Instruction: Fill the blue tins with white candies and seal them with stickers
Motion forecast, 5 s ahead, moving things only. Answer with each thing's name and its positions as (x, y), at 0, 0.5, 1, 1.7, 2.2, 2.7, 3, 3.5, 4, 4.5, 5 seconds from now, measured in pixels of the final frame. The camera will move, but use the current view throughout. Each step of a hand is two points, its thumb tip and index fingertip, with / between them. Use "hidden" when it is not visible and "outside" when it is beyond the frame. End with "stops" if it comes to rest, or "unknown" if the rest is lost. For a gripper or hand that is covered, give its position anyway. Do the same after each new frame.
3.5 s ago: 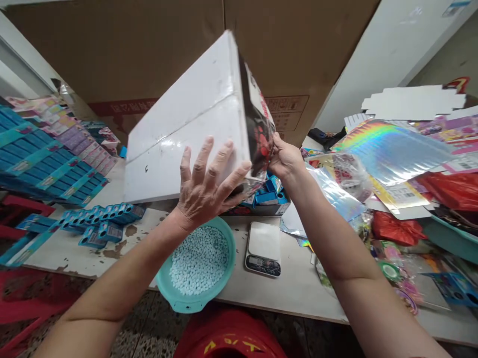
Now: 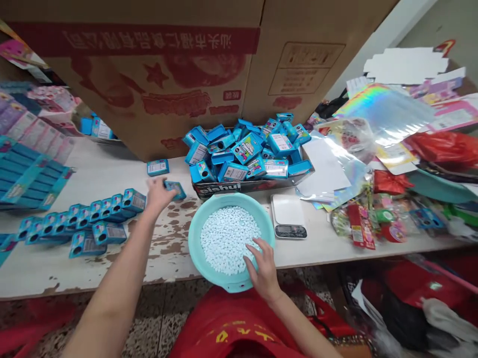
blue candy tin: (175, 190) (269, 241) (295, 234) (248, 234) (246, 234) (247, 241) (249, 233) (252, 231) (261, 222) (256, 231) (247, 239)
left hand: (175, 191)/(167, 179) (230, 239)/(217, 227) (254, 241)/(249, 236) (235, 208)/(233, 214) (233, 207)/(228, 212) (232, 207)/(232, 214) (233, 205)/(237, 215) (241, 214)/(245, 222) (261, 250)/(257, 239) (233, 235)/(230, 238) (232, 213)/(231, 217)
right hand: (248, 255)/(245, 245) (264, 246)/(264, 232) (292, 232)/(288, 227) (244, 236)/(246, 228) (239, 241)/(239, 231) (241, 242)/(241, 232) (243, 235)/(244, 226) (246, 236)/(248, 225) (258, 226)/(259, 217) (253, 234)/(254, 225) (241, 243)/(242, 234)

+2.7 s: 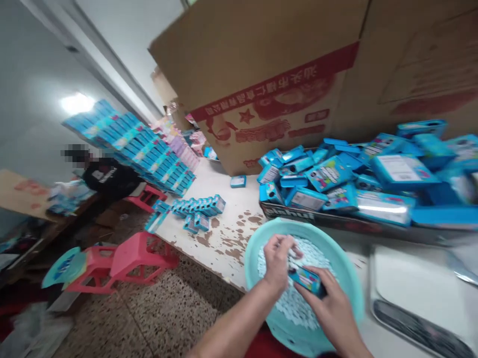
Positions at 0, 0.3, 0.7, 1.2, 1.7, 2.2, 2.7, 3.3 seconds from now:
blue candy tin: (306, 280) (310, 272) (317, 272) (336, 269) (325, 277) (309, 279) (317, 279) (316, 278)
left hand: (292, 233)/(293, 241) (293, 231)/(298, 244) (302, 245)/(308, 256) (337, 310)/(334, 292) (295, 266)/(291, 267) (293, 239)/(292, 244) (299, 235)/(297, 246) (304, 237)/(300, 244)
right hand: (298, 277)/(303, 266) (301, 270)/(307, 261) (307, 274)/(314, 262) (329, 271)/(336, 261) (319, 278)/(325, 268) (301, 280)/(304, 270) (307, 281)/(311, 270) (309, 280)/(314, 269)

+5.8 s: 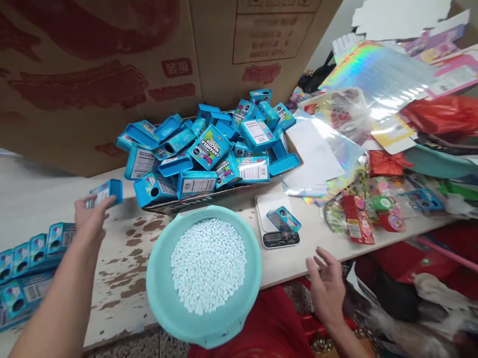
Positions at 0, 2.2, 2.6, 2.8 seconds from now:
blue candy tin: (284, 220) (219, 279) (215, 278) (220, 279)
left hand: (113, 194)/(95, 190) (140, 315)/(181, 302) (131, 310)/(173, 303) (138, 307)/(172, 301)
right hand: (310, 260)/(318, 250) (220, 305)/(214, 279) (218, 297)/(210, 279) (219, 300)/(213, 277)

